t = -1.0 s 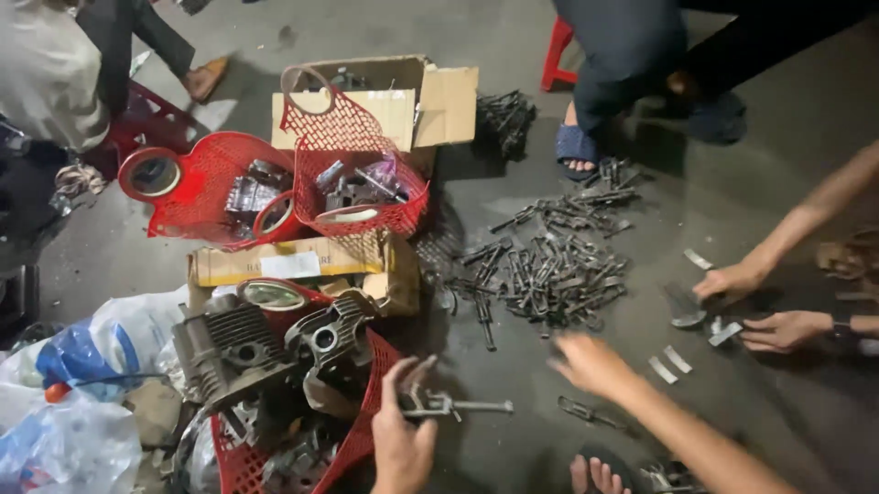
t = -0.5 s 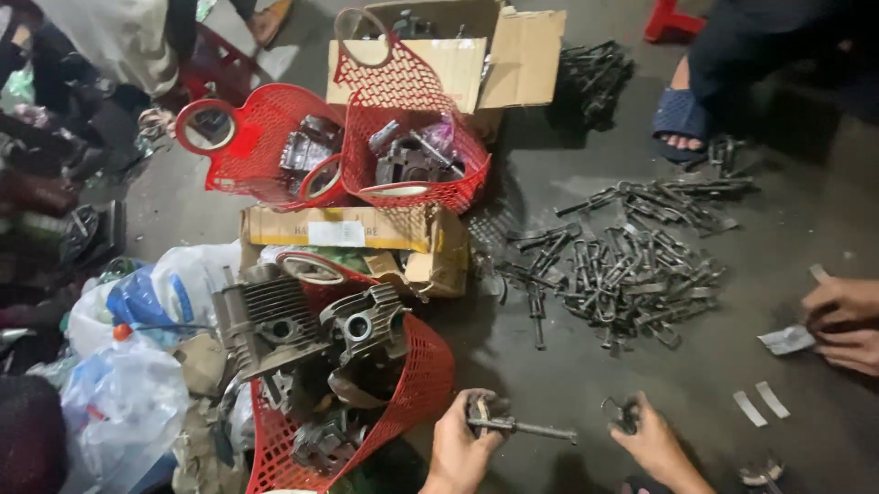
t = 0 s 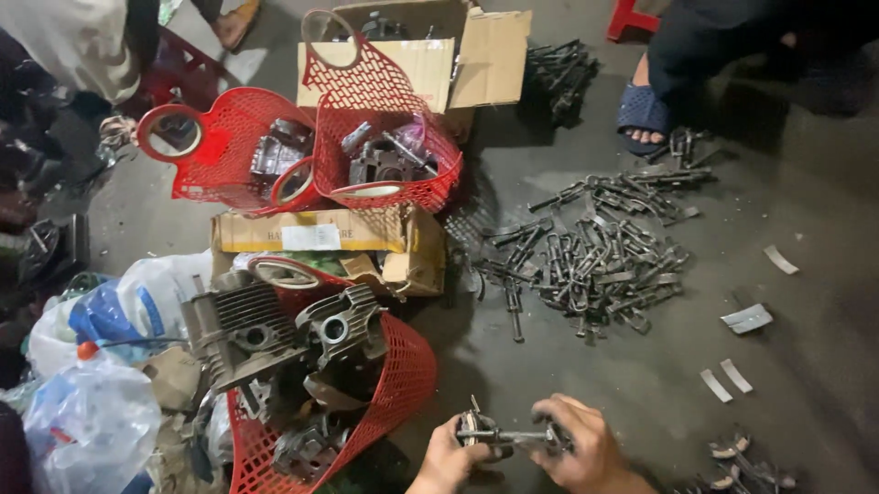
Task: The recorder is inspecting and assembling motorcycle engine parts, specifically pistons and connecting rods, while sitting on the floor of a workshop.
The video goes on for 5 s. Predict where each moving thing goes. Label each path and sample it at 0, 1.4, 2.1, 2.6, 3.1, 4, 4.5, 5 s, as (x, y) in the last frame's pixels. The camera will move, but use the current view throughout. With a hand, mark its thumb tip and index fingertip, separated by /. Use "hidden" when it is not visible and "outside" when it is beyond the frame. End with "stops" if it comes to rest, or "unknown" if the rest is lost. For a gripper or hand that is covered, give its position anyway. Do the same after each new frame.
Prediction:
metal screw clamp: (505, 436) (515, 437) (520, 425) (521, 439) (524, 445) (608, 352) (640, 317) (657, 319)
metal screw clamp with looped end: (559, 436) (572, 435) (575, 425) (563, 462) (571, 472) (593, 412) (604, 382) (604, 382)
curved metal clutch shoe: (477, 427) (484, 428) (486, 414) (486, 423) (489, 433) hidden hidden (526, 419)
left hand: (491, 451)/(489, 425) (502, 443)/(497, 418) (492, 429)/(491, 398) (490, 450)/(472, 348) (493, 470)/(469, 364) (508, 475)/(510, 433) (502, 468)/(500, 440) (501, 388)/(521, 386)
right hand: (527, 443)/(538, 409) (564, 418)/(562, 413) (568, 409)/(559, 416) (545, 461)/(553, 439) (549, 474)/(549, 458) (662, 393)/(680, 393) (638, 312)/(653, 329) (555, 439)/(559, 424)

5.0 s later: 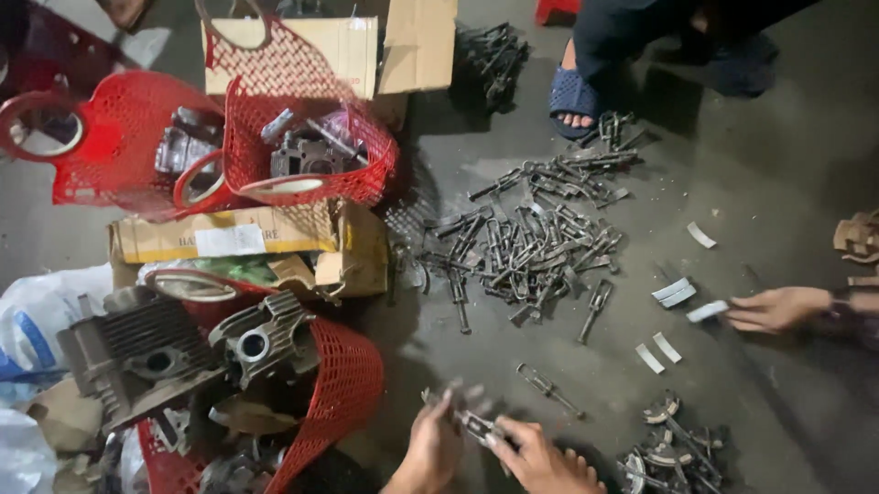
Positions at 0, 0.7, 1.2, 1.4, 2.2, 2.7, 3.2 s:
curved metal clutch shoe: (472, 423) (462, 390) (460, 389) (465, 387) (467, 375) stops
curved gray friction lining: (707, 312) (707, 312) (707, 312) (688, 309) (499, 383) (487, 375) (487, 375)
left hand: (446, 393)/(467, 389) (455, 384)/(455, 372) (451, 385)/(454, 375) (449, 381)/(454, 381) (455, 371)/(465, 369) (464, 374)/(464, 368) (464, 373)/(465, 367)
right hand: (501, 441)/(505, 425) (717, 310)/(721, 284) (725, 324)/(709, 298) (733, 327)/(721, 308) (522, 399)/(522, 380) (516, 388)/(515, 369) (646, 381)/(672, 374)

